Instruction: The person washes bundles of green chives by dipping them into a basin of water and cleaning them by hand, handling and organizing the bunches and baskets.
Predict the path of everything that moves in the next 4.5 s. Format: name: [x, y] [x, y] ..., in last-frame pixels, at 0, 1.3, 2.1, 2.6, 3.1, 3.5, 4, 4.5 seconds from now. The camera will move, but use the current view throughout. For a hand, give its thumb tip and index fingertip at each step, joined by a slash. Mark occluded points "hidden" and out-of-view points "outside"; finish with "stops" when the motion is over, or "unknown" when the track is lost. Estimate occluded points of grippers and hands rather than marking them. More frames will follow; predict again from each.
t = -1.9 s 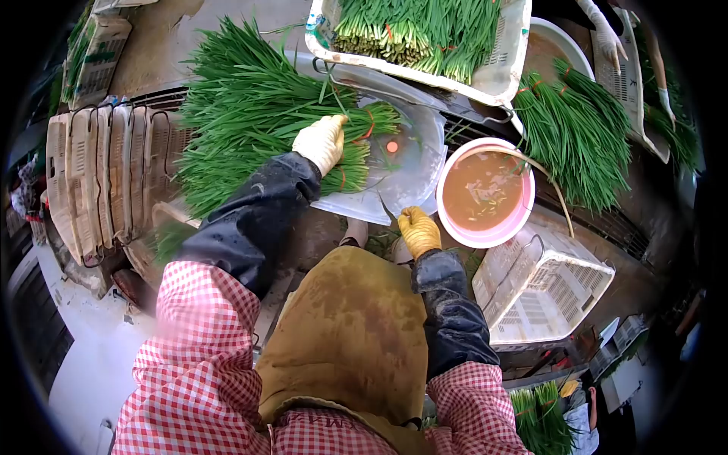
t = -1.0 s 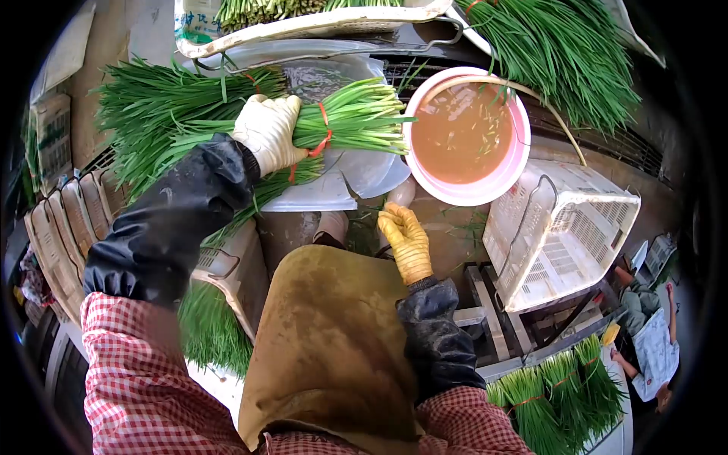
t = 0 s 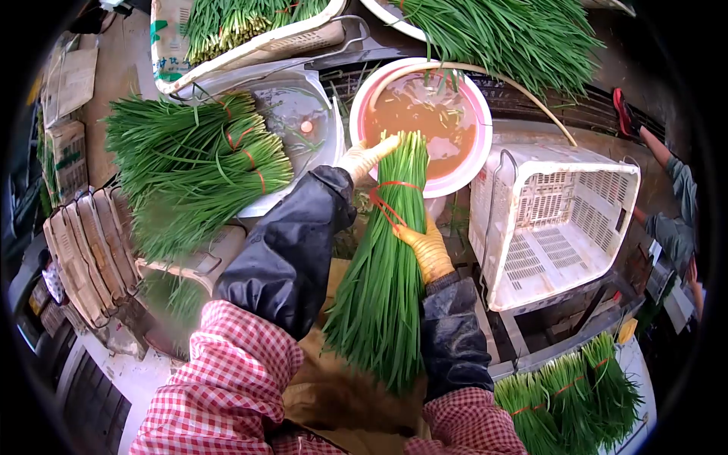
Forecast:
chive bundle tied with red string: [387, 256] [390, 208] [404, 232] [405, 219] [409, 214] [418, 207] [426, 209] [412, 204]
left hand: [391, 141]/[383, 140] [402, 198]/[376, 178] [404, 143]/[392, 134] [414, 149]/[417, 155] [427, 163]/[423, 161] [438, 156]/[430, 146] [433, 185]/[435, 179] [400, 191]/[406, 189]
right hand: [395, 225]/[405, 200] [447, 128]/[428, 132] [419, 152]/[420, 149] [445, 141]/[423, 143] [422, 141]/[422, 136] [450, 167]/[427, 166] [435, 176]/[427, 168] [405, 217]/[408, 209]

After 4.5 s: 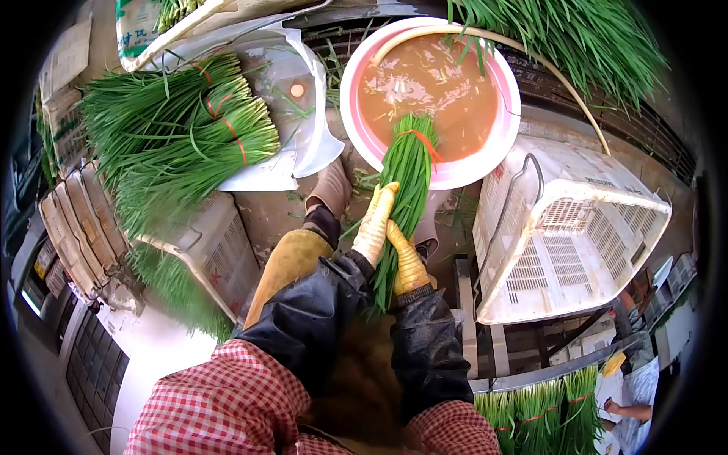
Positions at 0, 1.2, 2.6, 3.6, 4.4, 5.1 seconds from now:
chive bundle tied with red string: [404, 205] [442, 158] [409, 213] [399, 215] [392, 229] [409, 235]
left hand: [389, 188]/[399, 183] [340, 169]/[340, 165] [389, 149]/[421, 159] [402, 166]/[410, 157] [412, 197]/[406, 175] [410, 189]/[425, 184]
right hand: [391, 223]/[400, 206] [461, 194]/[462, 138] [392, 274]/[449, 223] [469, 168]/[485, 141] [425, 118]/[430, 107] [436, 109]/[437, 109]

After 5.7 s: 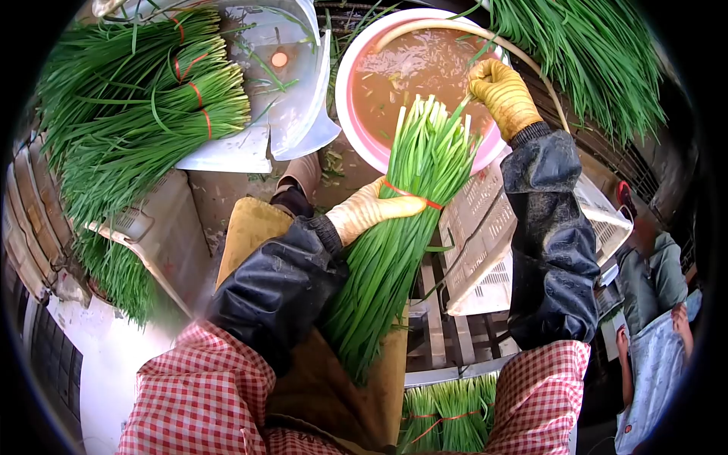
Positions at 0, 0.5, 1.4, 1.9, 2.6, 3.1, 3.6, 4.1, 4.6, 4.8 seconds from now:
chive bundle tied with red string: [392, 233] [357, 233] [396, 205] [401, 242] [387, 219] [370, 211] [382, 202] [381, 207] [386, 202] [391, 202]
left hand: [407, 191]/[417, 183] [361, 201]/[384, 208] [418, 177]/[367, 134] [338, 156]/[348, 175] [415, 173]/[394, 138] [383, 167]/[394, 173] [390, 182]/[377, 167] [392, 188]/[372, 171] [395, 169]/[393, 166] [396, 158]/[397, 159]
right hand: [469, 84]/[469, 81] [492, 72]/[498, 80] [382, 221]/[401, 191] [434, 252]/[415, 242] [389, 248]/[440, 173] [377, 205]/[383, 184] [414, 94]/[409, 95] [414, 123]/[418, 125] [449, 107]/[446, 120] [402, 190]/[413, 168]

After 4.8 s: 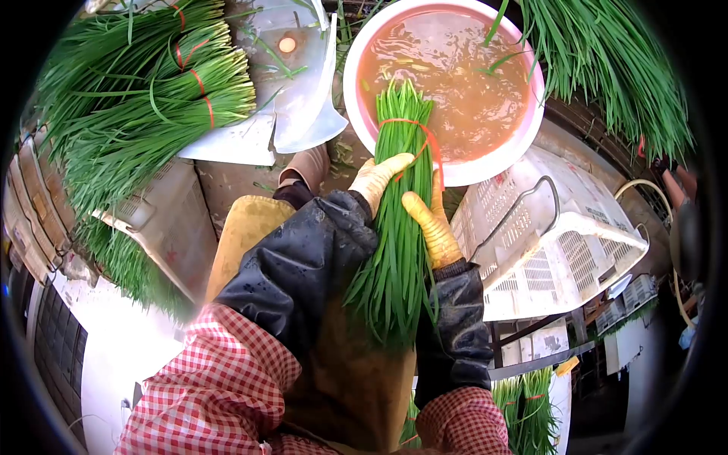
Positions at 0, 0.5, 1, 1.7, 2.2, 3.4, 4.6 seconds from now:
chive bundle tied with red string: [398, 205] [431, 231] [427, 193] [384, 255] outside hidden hidden
left hand: [407, 157]/[408, 157] [446, 196]/[433, 182] [442, 155]/[449, 170] [400, 254]/[400, 238] unknown
right hand: [409, 196]/[425, 169] [422, 241]/[436, 207] [420, 173]/[417, 170] [369, 282]/[397, 252] outside unknown

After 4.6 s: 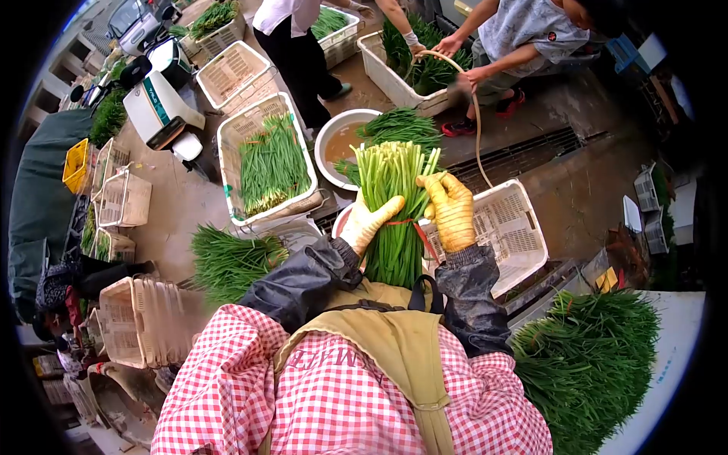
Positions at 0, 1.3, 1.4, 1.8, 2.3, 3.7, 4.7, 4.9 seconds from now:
chive bundle tied with red string: [396, 227] [420, 283] [432, 277] [447, 247] [480, 231] [513, 194] [501, 199] [501, 199]
chive bundle tied with red string: [233, 271] [233, 271] [233, 271] [233, 271] [233, 271] [233, 271] [233, 271] [253, 282]
left hand: [399, 202]/[388, 176] [370, 303]/[427, 290] [387, 295]/[418, 249] [474, 235]/[467, 204] [479, 246]/[490, 225] [412, 242]/[404, 234] [320, 268]/[314, 267] [282, 270]/[281, 270]
right hand: [426, 178]/[418, 181] [449, 276]/[425, 257] [458, 283]/[438, 263] [431, 267]/[450, 246] [474, 232]/[492, 216] [513, 186]/[523, 194] [475, 212]/[481, 204] [385, 254]/[381, 246]

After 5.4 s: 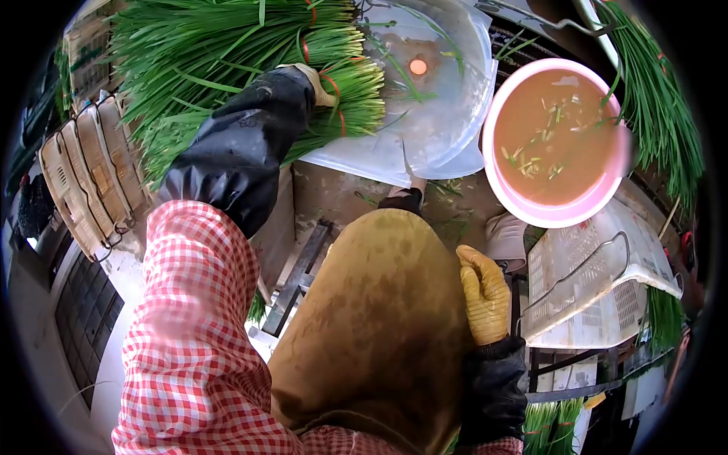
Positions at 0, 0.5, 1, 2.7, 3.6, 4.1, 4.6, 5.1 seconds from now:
chive bundle tied with red string: [256, 102] [281, 106] [542, 273] [513, 237] [487, 241] [509, 230] [495, 245] [504, 226]
left hand: [335, 105]/[307, 82] [315, 118]/[303, 65] [611, 257]/[585, 219] [492, 277]/[481, 222] [502, 214]/[457, 185] [508, 245]/[501, 208] [485, 258]/[488, 245] [550, 172]/[528, 121]
right hand: [467, 272]/[468, 255] [495, 269]/[509, 250] [559, 350]/[580, 236] [553, 151]/[546, 148] [548, 160]/[539, 158] [561, 154]/[551, 149] [538, 159]/[530, 160] [567, 148]/[556, 142]

